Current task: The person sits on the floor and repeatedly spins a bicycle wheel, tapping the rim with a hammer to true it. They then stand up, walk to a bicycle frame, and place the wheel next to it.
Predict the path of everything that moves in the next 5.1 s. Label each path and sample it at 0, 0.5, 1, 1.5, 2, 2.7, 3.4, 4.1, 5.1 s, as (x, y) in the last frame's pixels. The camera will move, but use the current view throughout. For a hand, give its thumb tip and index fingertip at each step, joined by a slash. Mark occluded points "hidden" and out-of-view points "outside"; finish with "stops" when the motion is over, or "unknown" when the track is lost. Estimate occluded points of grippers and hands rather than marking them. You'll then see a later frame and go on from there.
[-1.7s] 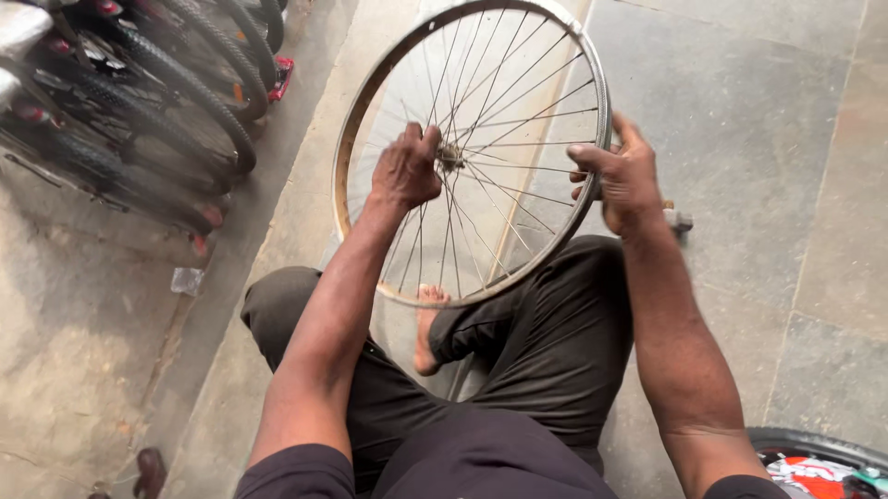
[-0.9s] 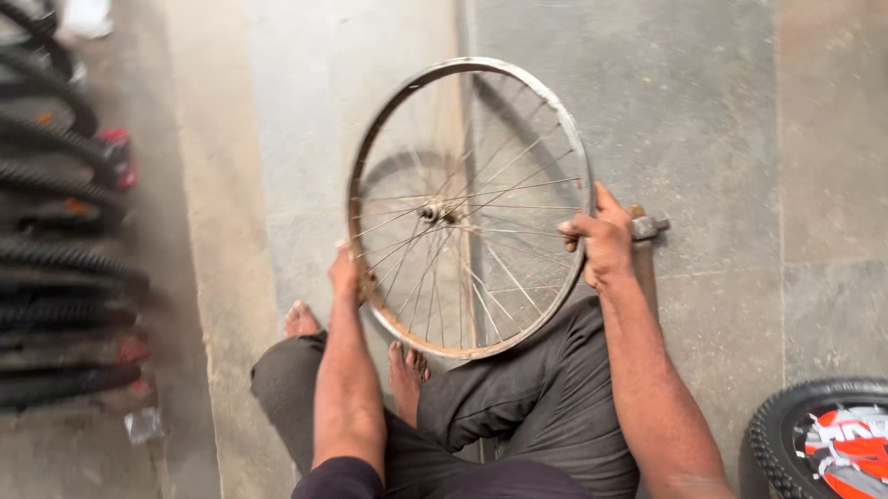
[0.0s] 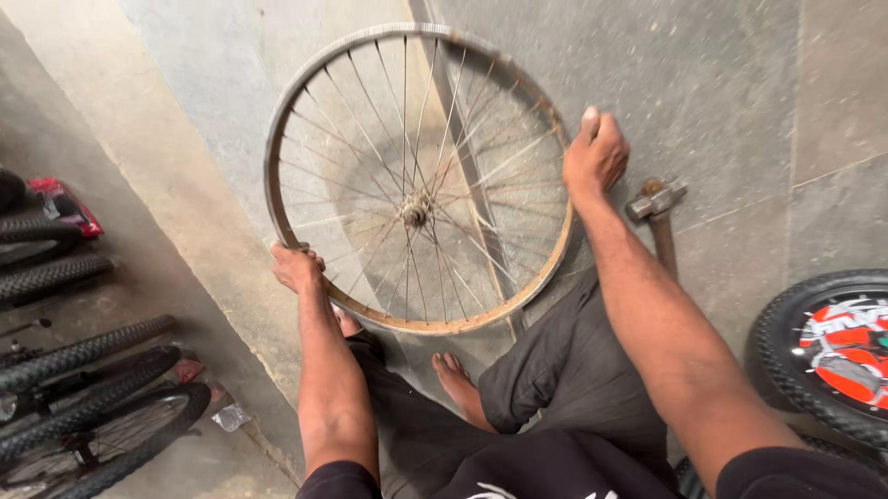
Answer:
spoked metal bicycle wheel without tire: (418, 194) (417, 203) (417, 201) (423, 199) (513, 222) (471, 270) (454, 253) (460, 243) (452, 255)
left hand: (273, 243)/(305, 248) (272, 249)/(305, 255) (273, 241)/(295, 249) (281, 232)/(316, 243) (459, 276)/(444, 276) (481, 315)/(432, 288) (412, 259)/(416, 271) (415, 261)/(419, 269) (411, 274)/(416, 280)
right hand: (589, 112)/(592, 131) (590, 114)/(589, 140) (588, 110)/(587, 131) (604, 164)/(571, 188) (633, 306)/(620, 232) (497, 243)/(478, 225) (466, 230)/(477, 238) (478, 216)/(474, 229) (466, 233)/(469, 235)

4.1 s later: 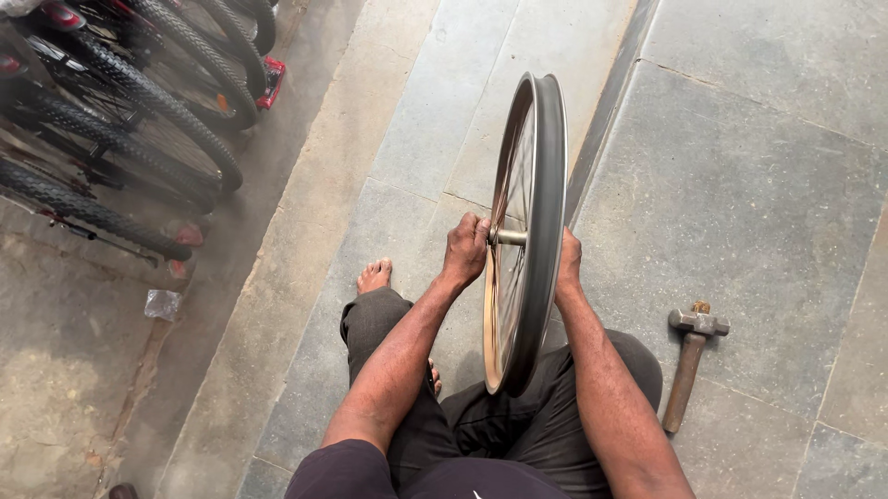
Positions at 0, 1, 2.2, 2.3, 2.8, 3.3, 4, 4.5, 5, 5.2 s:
spoked metal bicycle wheel without tire: (524, 237) (510, 243) (508, 240) (508, 240) (508, 240) (514, 241) (510, 242) stops
left hand: (485, 218)/(480, 232) (476, 223)/(470, 237) (475, 221)/(471, 236) (475, 220)/(471, 236) (477, 220)/(472, 235) (492, 275)/(479, 237) (473, 220)/(466, 238) stops
right hand: (552, 229)/(540, 239) (530, 239)/(530, 245) (530, 234)/(528, 240) stops

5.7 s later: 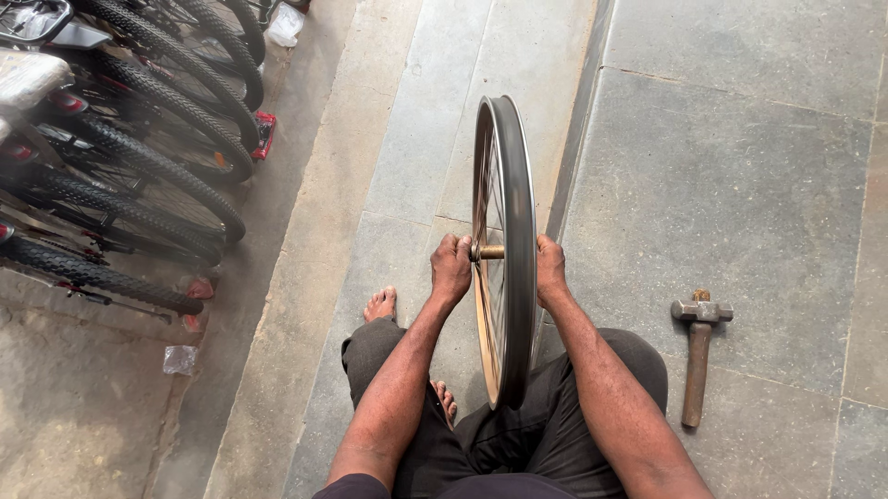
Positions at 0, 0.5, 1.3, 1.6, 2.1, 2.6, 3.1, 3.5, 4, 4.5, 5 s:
left hand: (466, 236)/(462, 254) (467, 235)/(465, 252) (467, 236)/(464, 252) (466, 236)/(464, 253) (466, 237)/(464, 254) (466, 237)/(464, 254) (467, 237)/(464, 253) (468, 237)/(466, 254) (490, 247)/(473, 254) (499, 273)/(475, 244) (500, 265)/(471, 248)

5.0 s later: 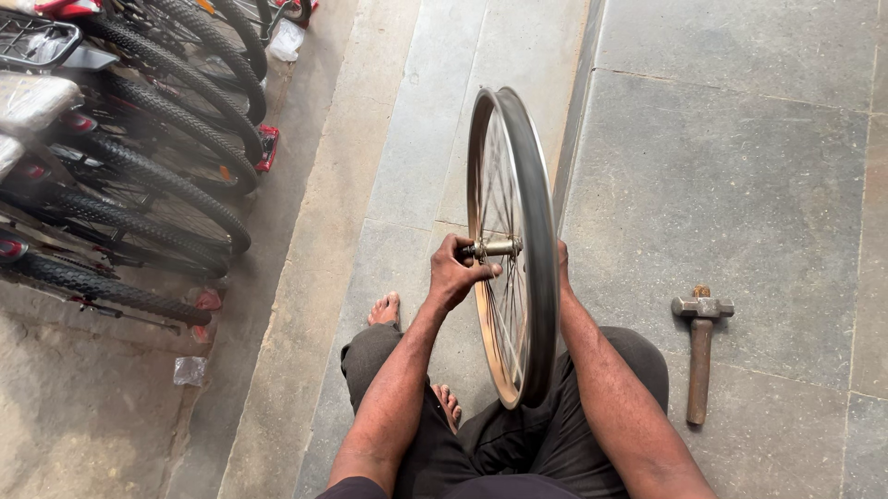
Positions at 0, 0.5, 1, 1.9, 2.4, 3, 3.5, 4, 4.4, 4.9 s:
spoked metal bicycle wheel without tire: (511, 248) (503, 255) (503, 254) (502, 253) (501, 254) (508, 256) (515, 259) (499, 251) (501, 251) (486, 262)
left hand: (500, 266)/(471, 250) (466, 241)/(464, 261) (466, 240)/(464, 258) (466, 240)/(464, 259) (466, 239)/(464, 258) (474, 244)/(469, 261) (486, 247)/(482, 269) (488, 265)/(475, 228) (494, 270)/(474, 229) (485, 282)/(478, 258)
right hand: (535, 235)/(530, 250) (526, 245)/(524, 253) (524, 248)/(522, 253) (524, 242)/(521, 251) (525, 241)/(522, 251) (532, 243)/(527, 251) (528, 245)/(524, 253) (522, 237)/(521, 244) (524, 238)/(522, 242) (520, 249)/(518, 255)

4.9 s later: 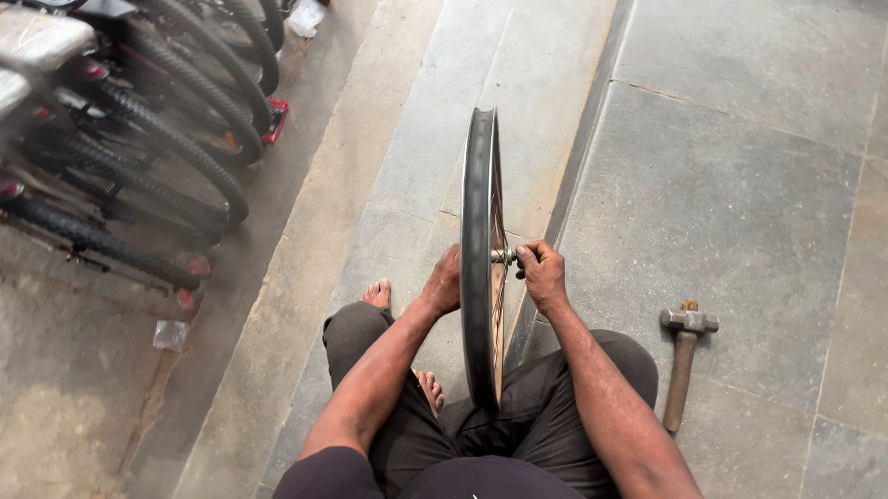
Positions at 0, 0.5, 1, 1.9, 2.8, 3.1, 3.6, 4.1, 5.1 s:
spoked metal bicycle wheel without tire: (486, 256) (489, 233) (496, 193) (498, 209) (511, 211) (514, 211) (518, 208) (520, 208) (511, 217)
hammer with wooden handle: (683, 359) (683, 359) (683, 359) (683, 359) (681, 314) (674, 219) (673, 216) (679, 222) (690, 305)
left hand: (483, 276)/(478, 251) (478, 247)/(477, 227) (463, 218)/(454, 191) (374, 179)/(382, 200) (403, 179)/(403, 181) (406, 177)/(403, 178) (408, 170)/(402, 170) (410, 169)/(405, 166) (405, 184)/(403, 185)
right hand: (520, 248)/(517, 254) (537, 248)/(536, 239) (494, 252)/(513, 248) (587, 285)/(593, 297) (676, 316)/(698, 302) (675, 220)/(681, 205) (674, 225)/(682, 211) (684, 230)/(690, 221) (683, 312)/(697, 300)

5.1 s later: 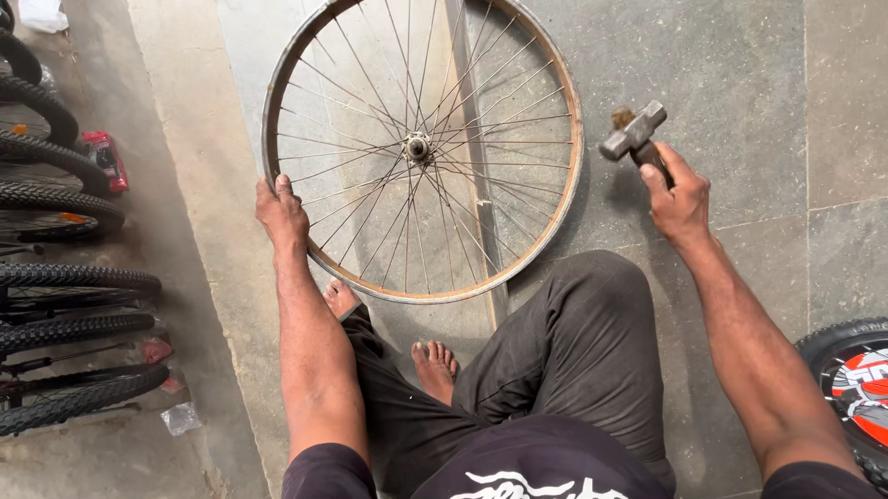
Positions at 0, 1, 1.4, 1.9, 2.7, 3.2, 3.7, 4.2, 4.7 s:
spoked metal bicycle wheel without tire: (419, 146) (417, 149) (419, 152) (425, 154) (442, 190) (440, 156) (419, 167) (436, 169) (425, 178)
hammer with wooden handle: (648, 157) (610, 116) (601, 82) (632, 85) stops
left hand: (281, 177)/(280, 177) (275, 179)/(276, 186) (276, 179)/(275, 181) (287, 181)/(290, 186) (430, 243)/(403, 242) (421, 220)/(384, 158) (419, 195)/(376, 175) (379, 169)/(383, 184) (371, 174)/(376, 191)
right hand: (644, 169)/(653, 145) (617, 124)/(616, 110) (606, 101)/(608, 79) (612, 137)/(620, 132) (470, 204)/(489, 113) (441, 211)/(443, 129) (426, 172)/(435, 169) (459, 145)/(454, 161) (443, 152)/(438, 161)

